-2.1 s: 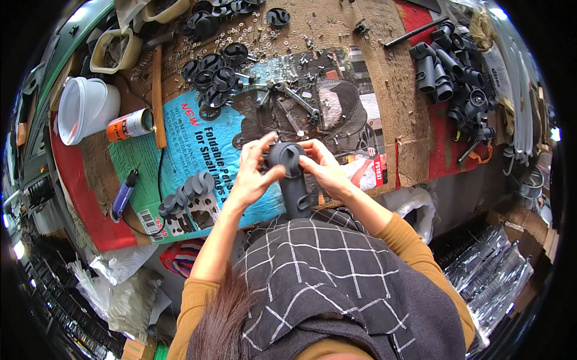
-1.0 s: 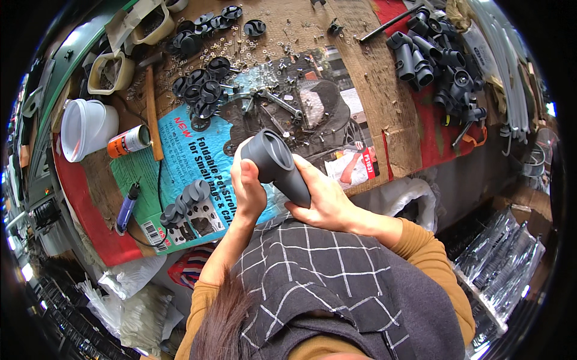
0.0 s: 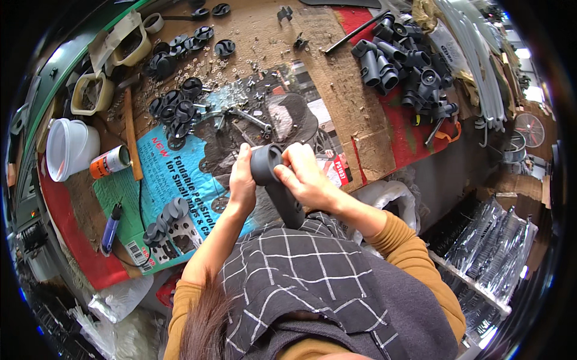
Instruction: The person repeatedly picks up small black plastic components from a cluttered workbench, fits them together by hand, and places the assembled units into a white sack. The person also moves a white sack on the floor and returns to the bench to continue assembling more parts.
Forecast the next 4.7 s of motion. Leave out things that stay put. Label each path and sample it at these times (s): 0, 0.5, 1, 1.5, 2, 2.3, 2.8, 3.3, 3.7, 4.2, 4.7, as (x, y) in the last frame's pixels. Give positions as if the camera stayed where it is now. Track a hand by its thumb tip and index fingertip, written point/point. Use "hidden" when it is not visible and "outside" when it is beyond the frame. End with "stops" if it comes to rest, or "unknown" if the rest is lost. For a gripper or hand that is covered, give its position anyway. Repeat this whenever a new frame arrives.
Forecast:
dark grey plastic elbow joint: (275, 182) (278, 165) (339, 139) stops
dark grey plastic elbow joint: (368, 66) (368, 66) (368, 66) (314, 100) (255, 184) (252, 185) (251, 188) stops
round black plastic knob: (225, 49) (225, 49) (225, 49) (225, 49) (227, 45) (233, 102) (205, 194) (200, 205) (196, 213) stops
round black plastic knob: hidden hidden hidden hidden hidden hidden hidden (207, 131) (232, 154) (250, 170) (248, 170)
left hand: (240, 147)/(265, 151) (246, 134)/(273, 139) (260, 149)/(262, 148) (246, 123)/(255, 125) (251, 176)/(241, 162) (237, 161)/(231, 151) (201, 190)/(199, 184) (193, 157)/(201, 152) (221, 160)/(222, 152) (245, 175)/(239, 161) (247, 178)/(234, 154)
right hand: (275, 172)/(284, 164) (276, 204)/(290, 152) (353, 91)/(381, 82) (324, 124)/(331, 111) (233, 52)/(225, 41) (241, 102)/(235, 88) (224, 125)/(225, 118) (216, 129)/(210, 121) (244, 151)/(250, 148) (257, 172)/(262, 162) (257, 169)/(254, 161)

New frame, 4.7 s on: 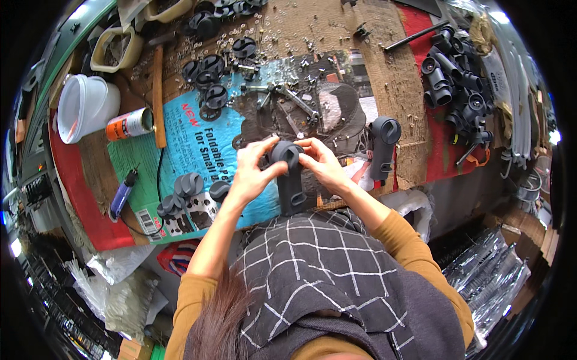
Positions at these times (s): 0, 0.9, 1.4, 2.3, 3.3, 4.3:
dark grey plastic elbow joint: (383, 146) (383, 146) (383, 146) (383, 146) (383, 146) (404, 230)
dark grey plastic elbow joint: (288, 178) (286, 172) (283, 168) (308, 174) (345, 180) (408, 237)
round black plastic knob: (286, 156) (288, 157) (284, 151) (309, 156) hidden hidden
left hand: (285, 165)/(274, 136) (299, 193)/(268, 138) (235, 144)/(276, 141) (275, 132)/(305, 142) (336, 164)/(328, 130) (358, 181)/(364, 164)
right hand: (296, 157)/(293, 147) (294, 203)/(304, 153) (288, 202)/(299, 153) (297, 213)/(322, 161) (344, 199)/(334, 176) (391, 227)/(398, 232)

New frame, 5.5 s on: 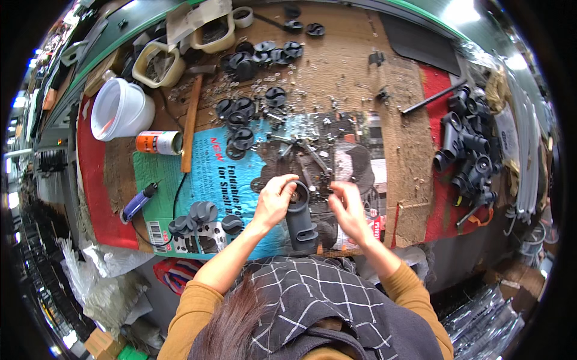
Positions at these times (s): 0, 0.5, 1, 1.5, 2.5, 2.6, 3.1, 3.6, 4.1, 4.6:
dark grey plastic elbow joint: (300, 216) (303, 223) (303, 223) (303, 223) (299, 222) (295, 224) (300, 230) (303, 205) (309, 228) (329, 213)
round black plastic knob: hidden (236, 122) (278, 179) (295, 209) (294, 205) (297, 212) (303, 204) (311, 191) (316, 210) (337, 205)
left hand: (297, 184)/(298, 176) (268, 175)/(270, 168) (271, 181)/(273, 174) (290, 209)/(285, 213) (294, 223)/(288, 187) (294, 235)/(290, 186) (308, 252)/(303, 207) (269, 187)/(296, 173) (282, 184)/(306, 190) (313, 167)/(332, 188)
right hand: (324, 198)/(329, 188) (245, 126)/(242, 114) (301, 180)/(301, 170) (304, 208)/(310, 212) (306, 204)/(302, 195) (305, 204)/(302, 198) (313, 221)/(315, 223) (296, 241)/(313, 197) (308, 215)/(321, 208) (315, 241)/(344, 200)

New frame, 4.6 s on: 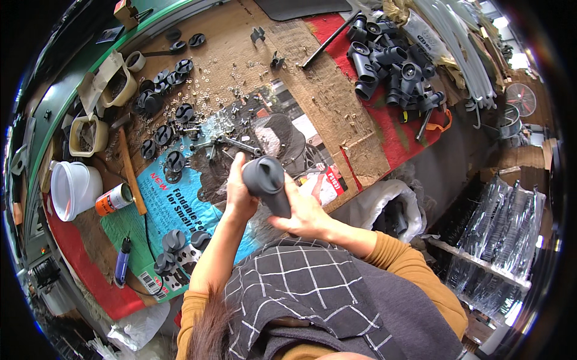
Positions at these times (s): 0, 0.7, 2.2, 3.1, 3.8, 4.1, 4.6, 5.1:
dark grey plastic elbow joint: (269, 185) (325, 159) stops
dark grey plastic elbow joint: (362, 63) (351, 62) (241, 200) (234, 208) (234, 208) (240, 197) (258, 215) (268, 219)
round black plastic knob: (269, 174) (327, 140) stops
round black plastic knob: hidden hidden (235, 187) (243, 196) (241, 192) (241, 180) (256, 194) (270, 200)
left hand: (237, 153)/(263, 163) (243, 160)/(249, 160) (233, 196)/(222, 188) (244, 219)/(225, 182) (255, 217)/(220, 182) (205, 190)/(230, 179) (222, 192)/(243, 184) (229, 185)/(256, 185)
right hand: (271, 217)/(280, 168) (341, 66)/(353, 67) (248, 187)/(255, 183) (245, 188)/(248, 186) (245, 205)/(251, 190) (255, 230)/(254, 186) (257, 202)/(267, 194) (270, 209)/(278, 196)

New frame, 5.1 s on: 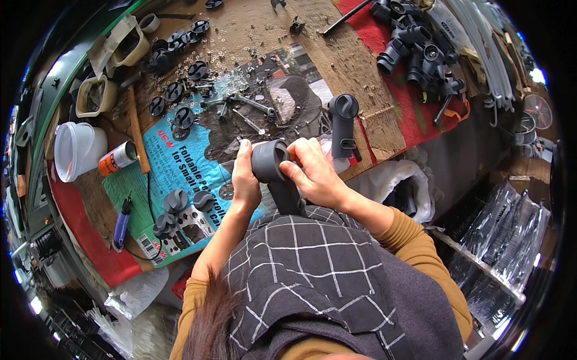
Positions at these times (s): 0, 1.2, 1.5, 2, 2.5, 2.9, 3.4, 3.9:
dark grey plastic elbow joint: (343, 124) (369, 179) (396, 208) (399, 212) hidden hidden hidden hidden
dark grey plastic elbow joint: (278, 176) (345, 151) (382, 188) (407, 216) (403, 217) hidden hidden hidden
dark grey plastic elbow joint: (392, 56) (392, 56) (392, 56) (392, 56) (392, 56) (392, 56) (355, 58) (251, 160)
left hand: (239, 140)/(267, 143) (344, 152)/(332, 120) (356, 171)/(356, 143) (330, 169)/(331, 162) (328, 161)/(329, 155) (296, 158)/(297, 151) (257, 147)/(255, 140) (250, 146)/(243, 131)
right hand: (281, 167)/(290, 155) (381, 186)/(354, 164) (402, 211)/(387, 199) (397, 209)/(395, 207) (410, 226)/(395, 205) (406, 159)/(418, 153) (363, 71)/(363, 68) (234, 41)/(230, 41)

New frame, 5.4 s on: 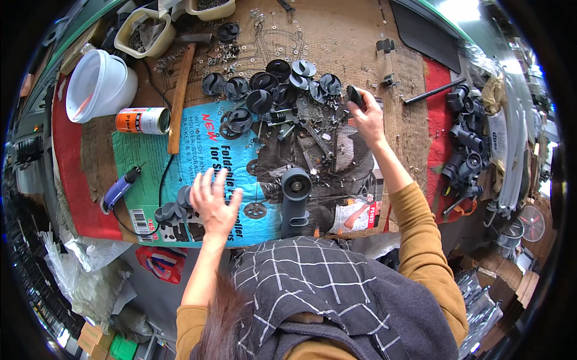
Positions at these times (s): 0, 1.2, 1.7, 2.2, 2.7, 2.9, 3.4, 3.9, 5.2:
dark grey plastic elbow joint: (295, 200) (295, 200) (296, 201) (295, 200) (296, 224) (304, 222) (298, 200) (301, 208) (379, 191)
round black plastic knob: (355, 95) (296, 200) (295, 177) (292, 174) (307, 216) (305, 205) (299, 178) (302, 188) (385, 177)
left hand: (235, 191)/(221, 174) (288, 198)/(280, 200) (290, 181)/(287, 162) (295, 188)/(287, 158) (305, 255)/(308, 201) (311, 244)/(314, 202) (286, 199)/(293, 172) (279, 172)/(300, 177) (266, 199)/(264, 178)
right hand: (346, 104)/(349, 92) (302, 198)/(308, 201) (303, 184)/(306, 173) (307, 179)/(307, 170) (309, 227)/(317, 224) (319, 221)/(323, 221) (298, 239)/(315, 194) (311, 210)/(326, 195) (443, 155)/(463, 149)

